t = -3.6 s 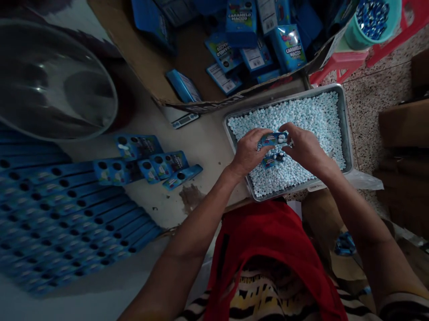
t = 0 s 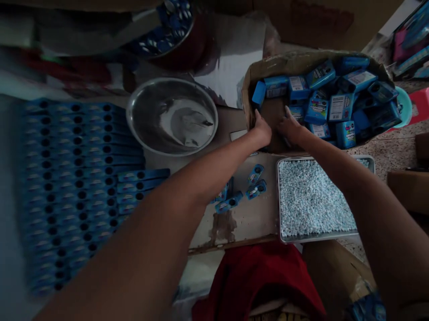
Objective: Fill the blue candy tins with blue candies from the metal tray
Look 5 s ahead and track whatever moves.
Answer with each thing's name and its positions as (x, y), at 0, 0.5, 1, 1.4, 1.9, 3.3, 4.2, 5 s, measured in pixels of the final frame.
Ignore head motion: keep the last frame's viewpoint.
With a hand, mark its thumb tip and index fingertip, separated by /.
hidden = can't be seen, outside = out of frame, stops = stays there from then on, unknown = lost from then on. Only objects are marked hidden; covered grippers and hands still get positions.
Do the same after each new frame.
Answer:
blue candy tin: (259, 131) (259, 123) (280, 188) (291, 203) (317, 216) (281, 175) (308, 186) (309, 195)
blue candy tin: (290, 138) (297, 123) (318, 201) (327, 212) (322, 232) (283, 186) (311, 196) (308, 205)
left hand: (276, 136)/(274, 132) (256, 115)/(252, 109) (286, 196)/(274, 180) (302, 211)/(288, 197) (325, 227)/(313, 208) (296, 191)/(283, 182) (326, 201)/(306, 186) (316, 209)/(309, 191)
right hand: (280, 136)/(275, 132) (297, 124)/(300, 117) (321, 209)/(325, 195) (337, 228)/(340, 213) (332, 244)/(328, 224) (296, 176)/(294, 171) (347, 192)/(328, 188) (361, 199)/(341, 201)

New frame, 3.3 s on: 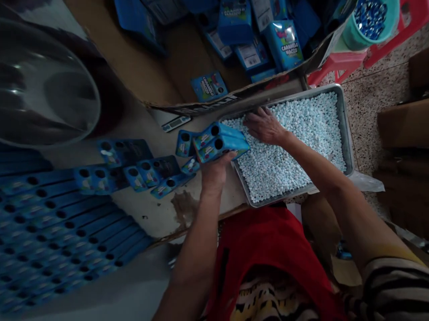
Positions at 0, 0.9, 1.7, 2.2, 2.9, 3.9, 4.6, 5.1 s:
blue candy tin: (216, 134) (263, 140) (266, 153) (257, 151) (262, 146) (254, 151) stops
blue candy tin: (223, 147) (275, 153) (269, 166) (263, 160) (268, 159) (254, 159) (250, 160) (253, 164)
left hand: (237, 149)/(226, 143) (283, 153)/(260, 142) (277, 166)/(262, 147) (275, 162)/(252, 145) (271, 163)/(258, 142) (264, 166)/(247, 144) stops
right hand: (249, 134)/(246, 129) (311, 137)/(292, 139) (307, 134)/(282, 143) (307, 161)/(302, 152) (312, 139)/(305, 145) (298, 125)/(311, 119) (291, 136)/(276, 146) (305, 147)/(284, 131)

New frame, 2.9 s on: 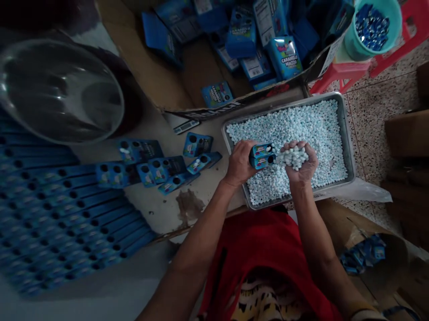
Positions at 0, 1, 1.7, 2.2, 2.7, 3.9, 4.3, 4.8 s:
blue candy tin: (262, 150) (254, 154) (251, 152) (252, 153) (252, 156) (247, 158) (245, 154) (258, 142)
blue candy tin: (265, 161) (256, 165) (253, 164) (256, 164) (254, 167) (249, 170) stops
left hand: (270, 166)/(258, 145) (263, 168)/(248, 147) (263, 166)/(247, 147) (266, 168)/(249, 148) (262, 180)/(249, 151) (249, 166)/(248, 154) (247, 159)/(244, 150) (249, 149)/(253, 136)
right hand: (308, 144)/(302, 149) (298, 131)/(311, 125) (286, 140)/(272, 149) (300, 150)/(281, 135) (267, 169)/(273, 152) (279, 147)/(286, 145) (295, 135)/(292, 145) (302, 110)/(288, 115)

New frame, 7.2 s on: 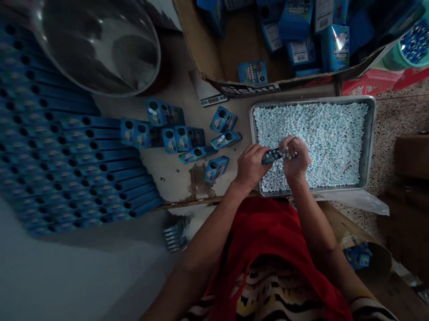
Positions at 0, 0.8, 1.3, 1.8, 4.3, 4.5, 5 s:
blue candy tin: (271, 156) (244, 157) (232, 165) stops
blue candy tin: (253, 73) (253, 73) (253, 73) (261, 78) (284, 135) (288, 144) (287, 151)
blue candy tin: (296, 17) (296, 17) (296, 17) outside (293, 148) (295, 154) (289, 161)
left hand: (269, 159)/(271, 150) (248, 162)/(239, 153) (233, 163)/(230, 157) (270, 82)/(265, 64) (299, 156)/(286, 137) (294, 160)/(290, 138) (291, 167)/(291, 145)
right hand: (296, 135)/(292, 155) (313, 159)/(314, 159) (323, 106)/(318, 109) (285, 32)/(286, 6) (331, 145)/(325, 144) (340, 146)/(337, 145) (347, 135)/(328, 136)

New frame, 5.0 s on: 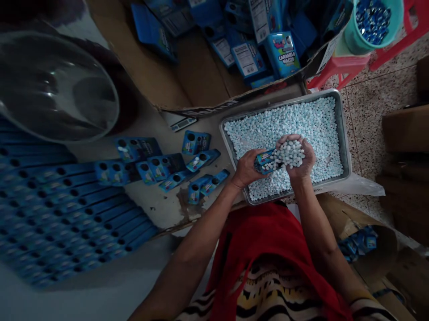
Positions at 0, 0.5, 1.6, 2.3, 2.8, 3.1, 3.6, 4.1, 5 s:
blue candy tin: (265, 157) (267, 161) (252, 145) (255, 145) (254, 150) (255, 153) (248, 157) (259, 161) (246, 157)
blue candy tin: (267, 167) (269, 170) (258, 155) (257, 155) (257, 160) (260, 163) (253, 167) (261, 170) (253, 167)
left hand: (270, 172)/(265, 152) (270, 175)/(266, 154) (263, 160)/(251, 142) (261, 157)/(255, 139) (255, 165)/(254, 146) (258, 165)/(252, 146) (252, 169)/(248, 151) (258, 173)/(260, 155) (258, 168)/(245, 152)
right hand: (305, 138)/(290, 141) (306, 138)/(283, 147) (273, 132)/(278, 128) (279, 133)/(267, 142) (292, 146)/(278, 151) (274, 168)/(279, 156) (291, 144)/(286, 148) (278, 147)/(269, 158) (266, 141)/(271, 138)

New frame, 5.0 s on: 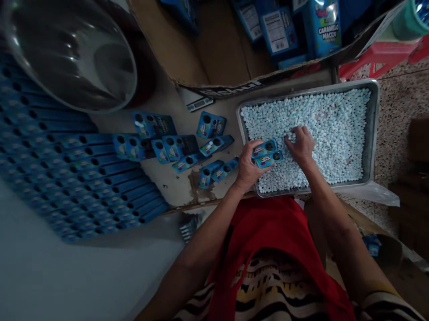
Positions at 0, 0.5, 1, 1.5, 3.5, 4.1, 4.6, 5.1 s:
blue candy tin: (264, 148) (262, 147) (264, 129) (281, 127) (161, 108) (183, 119) stops
blue candy tin: (269, 160) (274, 155) (271, 153) (271, 153) (271, 153) (261, 149) (235, 132) (259, 144)
left hand: (273, 162)/(262, 143) (263, 157)/(265, 139) (261, 133)/(264, 119) (276, 130)/(284, 116) (169, 118)/(140, 102) (187, 126)/(166, 115) (222, 143)/(215, 123) (256, 152)/(255, 138)
right hand: (285, 134)/(290, 131) (323, 143)/(313, 151) (335, 113)/(323, 126) (343, 84)/(315, 112) (288, 160)/(289, 143) (260, 154)/(261, 144) (241, 137)/(232, 125) (293, 130)/(293, 141)

